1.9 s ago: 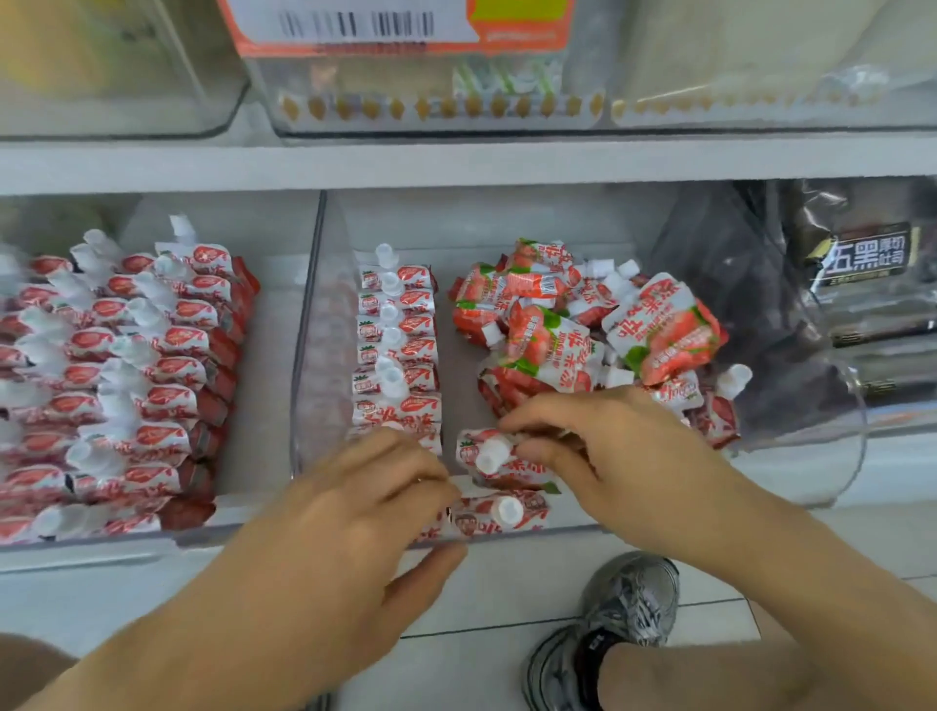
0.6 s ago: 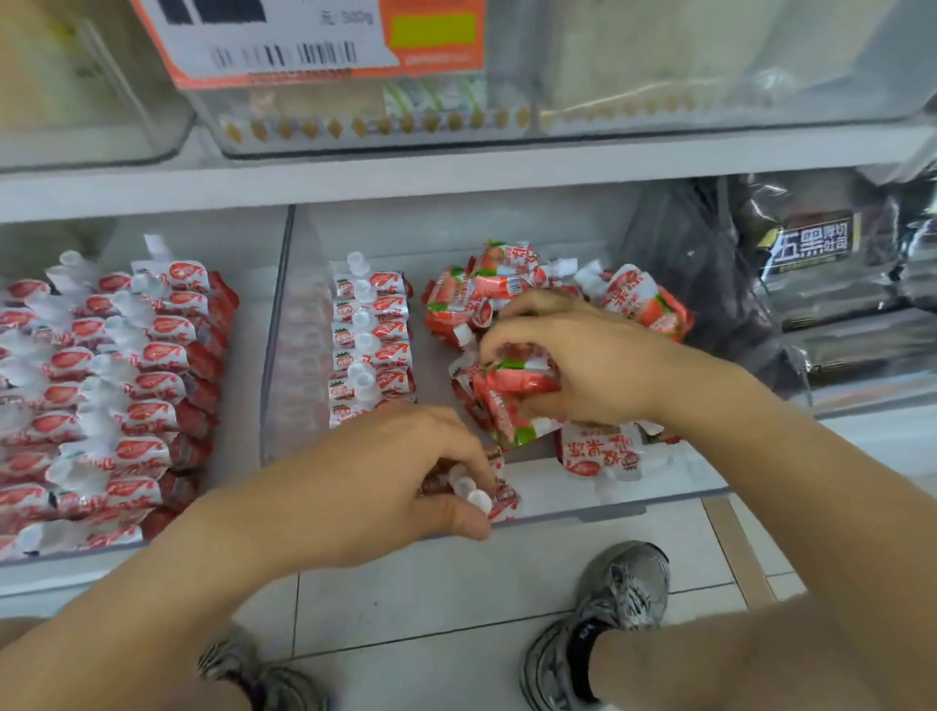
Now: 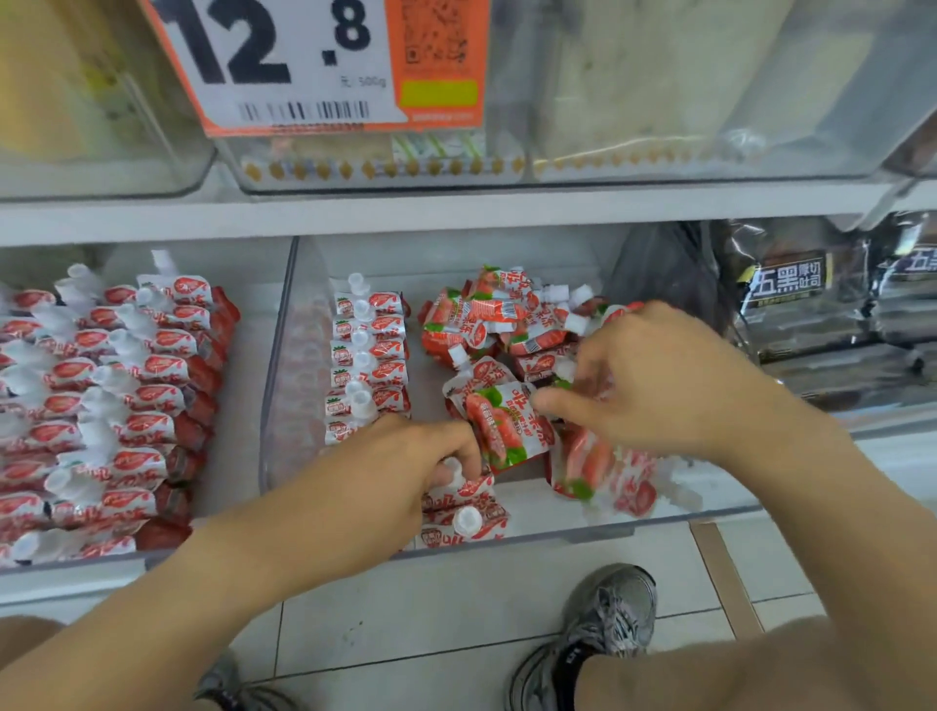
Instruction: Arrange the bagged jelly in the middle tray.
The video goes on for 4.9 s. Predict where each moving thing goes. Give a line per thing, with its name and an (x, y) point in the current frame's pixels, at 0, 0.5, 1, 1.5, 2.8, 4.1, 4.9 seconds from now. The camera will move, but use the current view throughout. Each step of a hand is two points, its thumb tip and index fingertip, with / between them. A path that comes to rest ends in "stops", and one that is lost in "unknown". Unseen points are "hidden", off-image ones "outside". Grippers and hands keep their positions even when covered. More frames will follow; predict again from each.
red and white jelly pouch: (508, 425) (513, 425) (525, 380) (474, 412) (464, 451) (455, 444) (455, 444)
red and white jelly pouch: (474, 386) (474, 386) (474, 386) (474, 386) (474, 386) (468, 391) (451, 412)
red and white jelly pouch: (603, 469) (585, 479) stops
red and white jelly pouch: (663, 323) (643, 338) stops
left hand: (443, 466)/(474, 473) (457, 504)/(473, 481) (419, 632)/(425, 540) (458, 589)/(454, 465) (461, 556)/(464, 480) (475, 554)/(467, 442) (477, 555)/(463, 438)
right hand: (532, 396)/(586, 400) (522, 448)/(518, 393) (514, 424)/(498, 372) (474, 442)/(453, 377) (472, 452)/(492, 454) (480, 431)/(433, 331) (454, 415)/(455, 405)

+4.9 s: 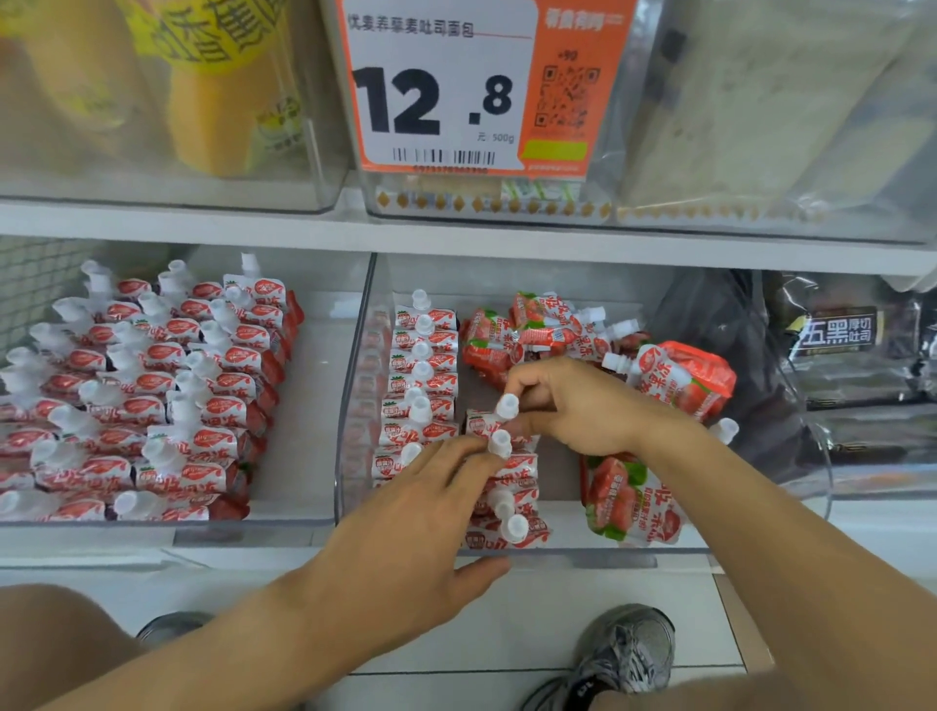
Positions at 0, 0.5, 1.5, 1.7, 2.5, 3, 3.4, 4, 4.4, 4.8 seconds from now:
red and white jelly pouch: (501, 427) (514, 434) hidden hidden (492, 383) (489, 396) (493, 436) (504, 433) stops
red and white jelly pouch: (632, 501) (632, 501) (604, 439) (530, 382) (400, 356) (393, 344) (464, 332) (510, 392) (491, 401) (493, 405)
left hand: (522, 563)/(515, 451) (537, 591)/(543, 382) (596, 442)/(599, 385) (531, 375)/(495, 339) (416, 371)/(393, 335) (407, 362)/(390, 324) (463, 361)/(445, 322) (505, 407)/(511, 367) (509, 427)/(518, 381) (513, 436)/(514, 380)
right hand: (501, 431)/(503, 421) (550, 441)/(497, 414) (582, 421)/(597, 361) (581, 350)/(583, 330) (618, 344)/(591, 294) (480, 413)/(489, 380) (494, 455)/(474, 417) (519, 387)/(518, 397) (498, 401)/(486, 386) (497, 392)/(501, 410)

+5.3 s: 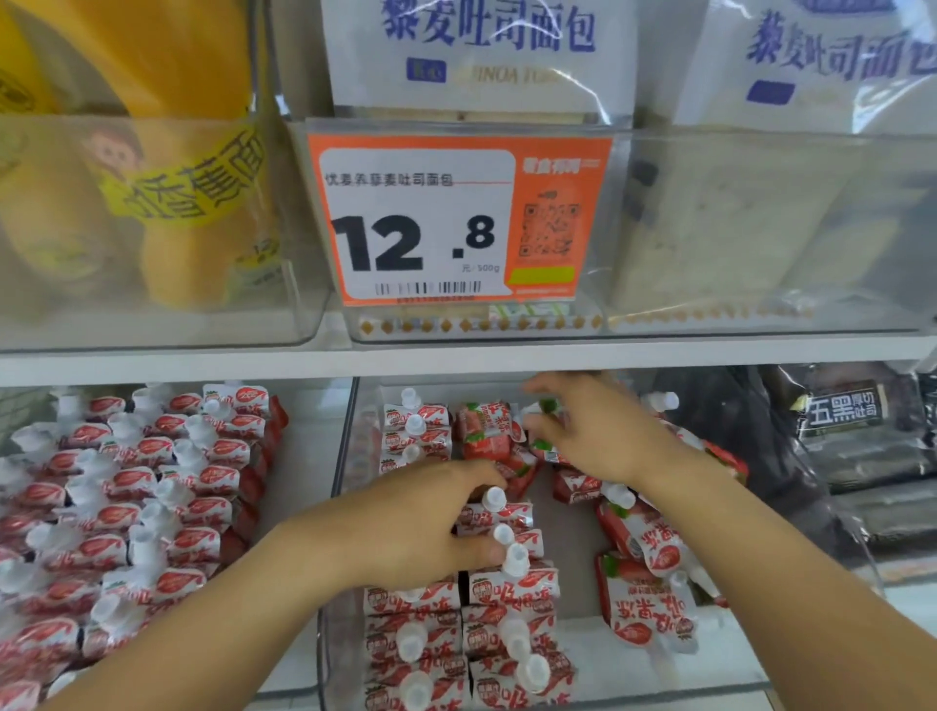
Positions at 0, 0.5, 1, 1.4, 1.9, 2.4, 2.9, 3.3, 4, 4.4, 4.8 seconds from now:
red and white jelly pouch: (548, 428) (506, 450) (496, 483) (509, 483) (508, 483) (509, 484) (508, 482) (507, 483) (516, 483) (509, 479) (499, 486)
red and white jelly pouch: (486, 430) (486, 430) (486, 430) (486, 430) (486, 430) (502, 437) (500, 442) (497, 440) (484, 435) (501, 439) (480, 462)
left hand: (517, 547)/(519, 482) (519, 545)/(531, 477) (506, 486)/(507, 443) (512, 499)/(511, 463) (515, 495)/(517, 447) (517, 492)/(516, 446) (519, 513)/(517, 462) (518, 515)/(515, 453) (518, 517)/(521, 454) (515, 512)/(508, 462) (431, 471)/(429, 428)
right hand: (526, 411)/(523, 385) (511, 475)/(503, 416) (508, 470)/(494, 468) (606, 398)/(624, 365) (567, 468)/(548, 420) (499, 457)/(501, 405) (497, 448)/(528, 420) (499, 449)/(547, 422) (491, 455)/(510, 417) (502, 430)/(495, 425) (495, 463)/(478, 452)

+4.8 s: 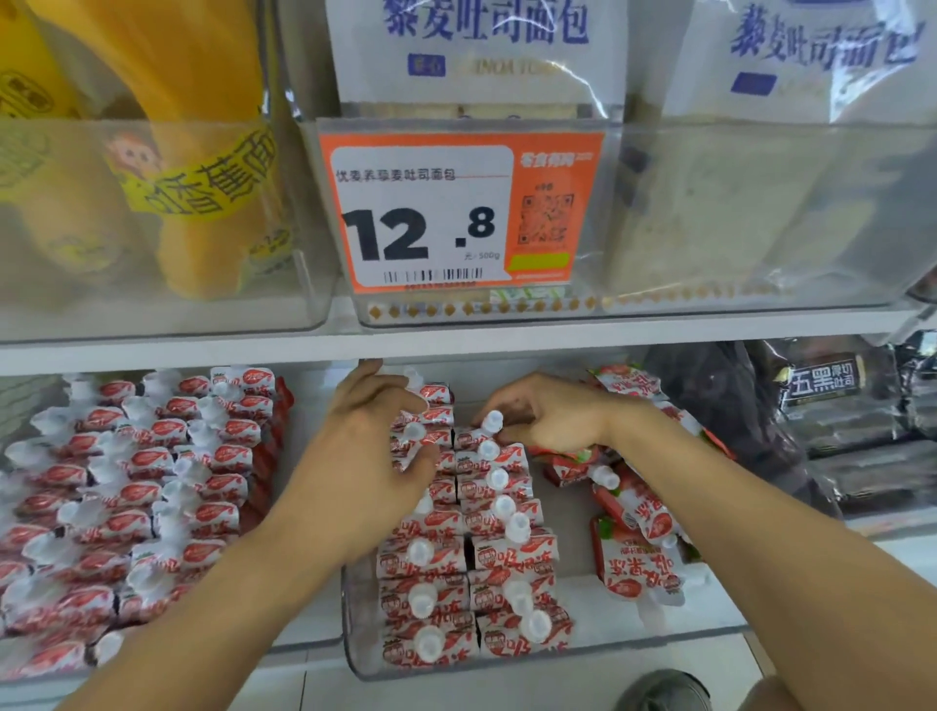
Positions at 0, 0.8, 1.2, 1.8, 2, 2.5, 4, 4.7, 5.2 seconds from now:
red and white jelly pouch: (480, 437) (498, 435) (502, 430) (501, 433) (500, 432) (502, 431) (500, 433) (502, 433) hidden
red and white jelly pouch: hidden (572, 365) (504, 369) (531, 387) (496, 402) (489, 401) (496, 410) stops
red and white jelly pouch: (574, 466) (574, 466) (574, 466) (574, 466) (574, 466) (574, 466) (487, 385) (491, 386) (495, 397)
red and white jelly pouch: (693, 444) (693, 444) (693, 444) (693, 444) (693, 444) (693, 444) (693, 444) (693, 444) (734, 504)
left hand: (434, 445)/(431, 405) (515, 450)/(506, 427) (505, 449)/(508, 411) (504, 450)/(498, 413) (506, 449)/(501, 414) (503, 442)/(496, 401) (508, 443)/(505, 392) (505, 443)/(501, 396) (658, 620)/(633, 597)
right hand: (494, 437)/(477, 427) (550, 390)/(550, 342) (504, 391)/(525, 392) (513, 367)/(533, 389) (488, 413)/(493, 401) (508, 387)/(495, 400) (498, 379)/(493, 379) (539, 430)/(493, 379) (661, 525)/(654, 416)

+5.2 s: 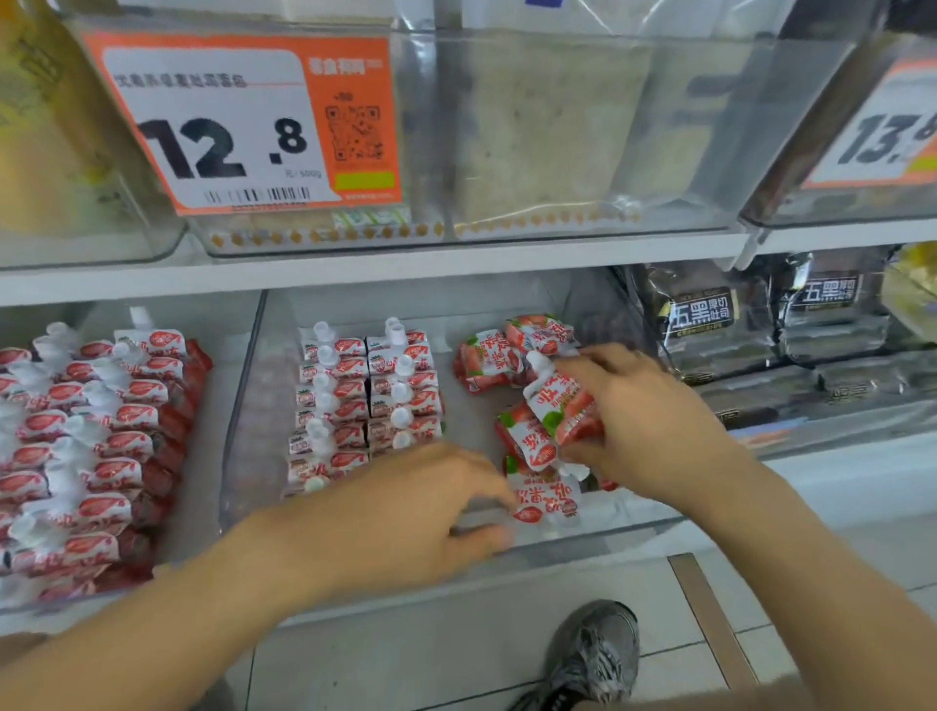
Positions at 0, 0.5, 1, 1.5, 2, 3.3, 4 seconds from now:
red and white jelly pouch: (564, 406) (557, 394) (405, 385) (417, 378) (409, 390) (489, 413) (503, 506)
red and white jelly pouch: (543, 494) (543, 494) (543, 494) (543, 494) (525, 489) (515, 538) (515, 538)
red and white jelly pouch: (527, 437) (527, 437) (520, 443) (501, 386) (484, 429) stops
left hand: (525, 526)/(513, 513) (487, 419)/(481, 414) (421, 388)/(411, 350) (439, 371)/(425, 353) (430, 387)/(421, 368) (498, 430)/(489, 384) (520, 528)/(494, 494)
right hand: (553, 453)/(550, 354) (551, 423)/(561, 381) (532, 542)/(488, 415) (486, 395)/(485, 374) (528, 526)/(559, 480) (552, 543)/(507, 495) (540, 489)/(514, 479)

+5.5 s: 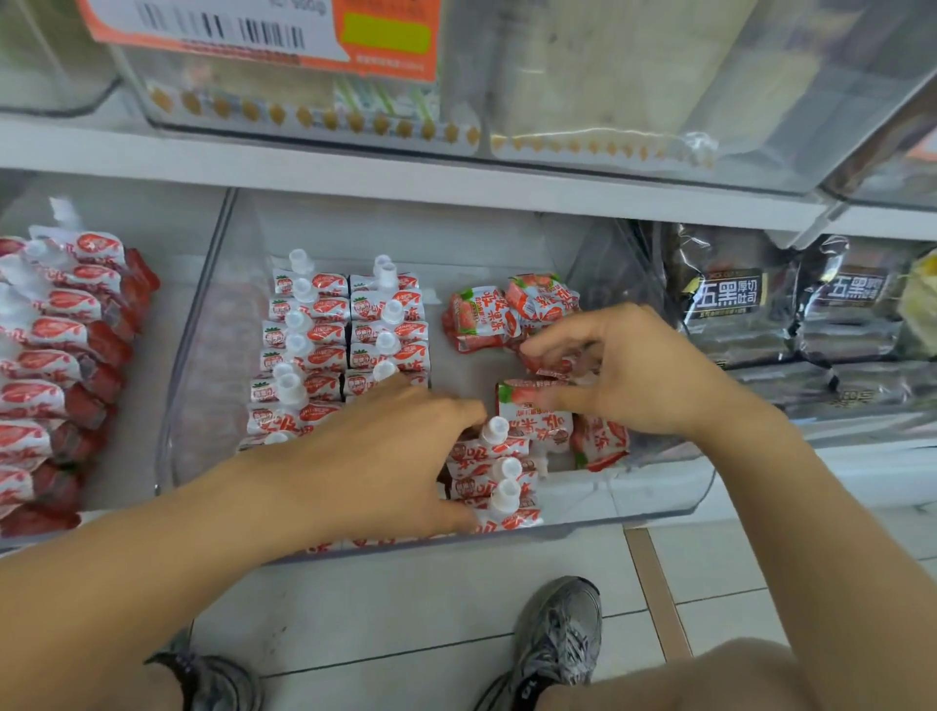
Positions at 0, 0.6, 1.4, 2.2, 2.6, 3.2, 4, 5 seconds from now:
red and white jelly pouch: (534, 410) (527, 391) (485, 390) (477, 410) stops
red and white jelly pouch: (564, 362) hidden hidden (555, 354) (545, 349) (464, 384) stops
red and white jelly pouch: (600, 438) (600, 438) (600, 438) (600, 438) (600, 438) (600, 438) (580, 454) (456, 343)
left hand: (503, 509)/(487, 427) (501, 499)/(476, 436) (504, 520)/(511, 436) (495, 445)/(492, 375) (493, 442)/(497, 370) (479, 415)/(476, 329) (487, 426)/(481, 331) (471, 412)/(464, 327)
right hand: (535, 403)/(522, 349) (534, 420)/(502, 364) (511, 385)/(502, 363) (557, 341)/(539, 312) (548, 355)/(560, 344) (504, 384)/(464, 376) (588, 441)/(599, 408) (475, 358)/(461, 340)

